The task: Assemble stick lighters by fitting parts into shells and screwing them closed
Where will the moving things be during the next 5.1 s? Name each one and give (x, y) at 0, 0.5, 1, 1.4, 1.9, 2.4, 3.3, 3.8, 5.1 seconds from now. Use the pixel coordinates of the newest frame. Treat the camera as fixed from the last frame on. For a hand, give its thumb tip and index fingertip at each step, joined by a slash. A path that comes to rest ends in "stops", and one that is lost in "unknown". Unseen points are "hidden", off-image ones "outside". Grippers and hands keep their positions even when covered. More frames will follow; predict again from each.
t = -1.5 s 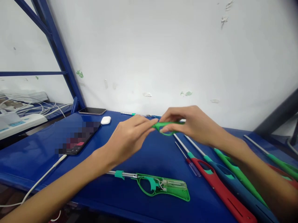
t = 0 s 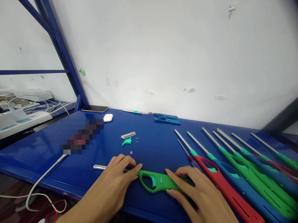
green lighter shell cover: (163, 182) (165, 184) (174, 182) (181, 183) (183, 183) (185, 185) (189, 182) (189, 181) (186, 181)
green lighter body with metal nozzle: (162, 184) (164, 185) (173, 186) (179, 187) (181, 186) (183, 187) (187, 184) (187, 184) (184, 184)
left hand: (128, 170)/(145, 166) (132, 171)/(144, 171) (152, 175)/(159, 170) (155, 171)/(164, 181) (159, 176)/(161, 183) (163, 176)/(161, 191) (164, 171)/(172, 158) (167, 169)/(170, 169) (139, 163)/(155, 157)
right hand: (173, 189)/(165, 172) (173, 190)/(169, 179) (178, 192)/(172, 183) (185, 193)/(179, 183) (186, 190)/(181, 182) (188, 194)/(183, 182) (185, 188)/(184, 171) (186, 189)/(183, 177) unknown

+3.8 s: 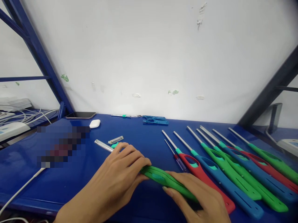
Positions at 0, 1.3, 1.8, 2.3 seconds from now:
left hand: (148, 171)/(151, 170) (124, 168)/(140, 160) (124, 170)/(145, 162) (129, 167)/(145, 166)

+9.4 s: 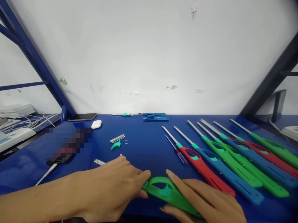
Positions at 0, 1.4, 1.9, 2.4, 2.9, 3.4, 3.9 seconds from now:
green lighter shell cover: (175, 196) (164, 183) (158, 179) (158, 178) (157, 180) (151, 175) (151, 183)
green lighter body with metal nozzle: (174, 198) (163, 185) (157, 181) (157, 179) (156, 181) (151, 177) (150, 184)
tiny screw: (126, 140) (126, 140) (126, 140) (127, 137) (128, 134) (121, 157) (159, 170)
left hand: (133, 192)/(137, 197) (163, 191)/(167, 175) (142, 176)/(148, 167) (129, 141)/(129, 134) (131, 140)/(129, 133) (121, 159)/(119, 158) (150, 170)/(161, 172)
right hand: (171, 201)/(171, 170) (179, 191)/(164, 174) (182, 175)/(172, 166) (175, 152)/(171, 151) (166, 182)/(166, 179) (164, 178)/(160, 170) (175, 150)/(171, 150)

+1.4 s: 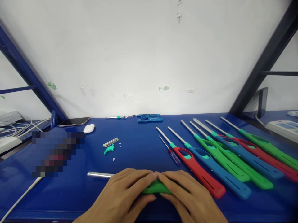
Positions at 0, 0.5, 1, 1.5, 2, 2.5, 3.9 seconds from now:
green lighter shell cover: (157, 186) (152, 182) (152, 181) (151, 183) (145, 178) (144, 187) (145, 185)
green lighter body with metal nozzle: (156, 188) (151, 184) (151, 182) (150, 184) (144, 180) (143, 188) (145, 186)
small screwdriver with purple handle: (171, 152) (171, 152) (171, 152) (171, 152) (171, 152) (166, 150) (196, 159)
tiny screw: (120, 144) (120, 144) (121, 140) (122, 137) (111, 163) (150, 173) (161, 166)
left hand: (155, 195)/(158, 178) (134, 181)/(141, 171) (123, 145)/(123, 137) (125, 143)/(123, 137) (111, 164)/(110, 163) (142, 174)/(153, 175) (154, 167)/(162, 167)
right hand: (170, 194)/(156, 177) (174, 177)/(165, 168) (169, 153)/(164, 152) (158, 185)/(160, 182) (157, 181)/(153, 173) (167, 152)/(164, 151) (182, 137)/(186, 168)

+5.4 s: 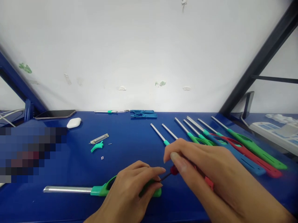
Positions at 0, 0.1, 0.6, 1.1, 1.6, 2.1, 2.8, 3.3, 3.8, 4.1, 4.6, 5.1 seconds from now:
green lighter shell cover: (130, 188) (130, 188) (130, 188) (130, 188) (131, 188) (131, 188) (131, 188) (130, 188) (131, 187) (130, 187) (131, 187) (148, 194)
green lighter body with metal nozzle: (129, 190) (129, 190) (129, 190) (129, 190) (130, 190) (130, 190) (130, 190) (129, 189) (130, 189) (130, 189) (130, 189) (147, 195)
small screwdriver with purple handle: (174, 170) (172, 171) (169, 158) (163, 161) (164, 168) (167, 167) (168, 172) (166, 172) (170, 174) (166, 171) (172, 168) (191, 144)
left hand: (157, 181)/(168, 170) (156, 181)/(167, 172) (155, 177)/(165, 176) (155, 175)/(165, 176) (156, 177)/(167, 176) (157, 180)/(166, 183) (156, 178)/(168, 180) (157, 179)/(167, 182) (157, 182)/(164, 192) (158, 179)/(167, 185) (153, 187)/(157, 180) (161, 199)/(167, 195)
right hand: (174, 159)/(174, 179) (170, 162)/(168, 175) (161, 160)/(153, 160) (166, 162)/(147, 157) (165, 165)/(159, 173) (156, 172)/(169, 173) (166, 170)/(157, 161) (171, 166)/(163, 166) (159, 178)/(180, 178) (168, 171)/(162, 169) (161, 160)/(187, 168) (205, 135)/(214, 141)

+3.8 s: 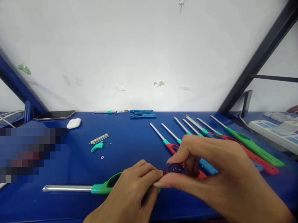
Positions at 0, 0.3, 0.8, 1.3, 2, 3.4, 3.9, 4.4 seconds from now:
green lighter shell cover: (131, 186) (131, 186) (132, 186) (149, 193) (169, 154) stops
green lighter body with metal nozzle: (130, 188) (130, 187) (131, 188) (148, 195) (169, 155) stops
small screwdriver with purple handle: (169, 172) (165, 169) (172, 166) (190, 143) (176, 140) (158, 152) stops
blue lighter shell half: (142, 111) (142, 111) (142, 111) (142, 111) (144, 110) (131, 158) (128, 161) (128, 161)
blue lighter shell half: (143, 116) (143, 116) (143, 116) (143, 116) (146, 115) (134, 167) (128, 176) (123, 184)
left hand: (157, 180)/(163, 190) (157, 177)/(166, 182) (152, 185)/(156, 179) (161, 196)/(167, 192) (142, 122)/(143, 114) (112, 175)/(124, 167) (102, 155)/(109, 153) (94, 142)/(96, 139)
right hand: (158, 176)/(178, 175) (166, 169)/(160, 167) (160, 158)/(186, 165) (202, 133)/(211, 139) (175, 135)/(183, 137) unknown

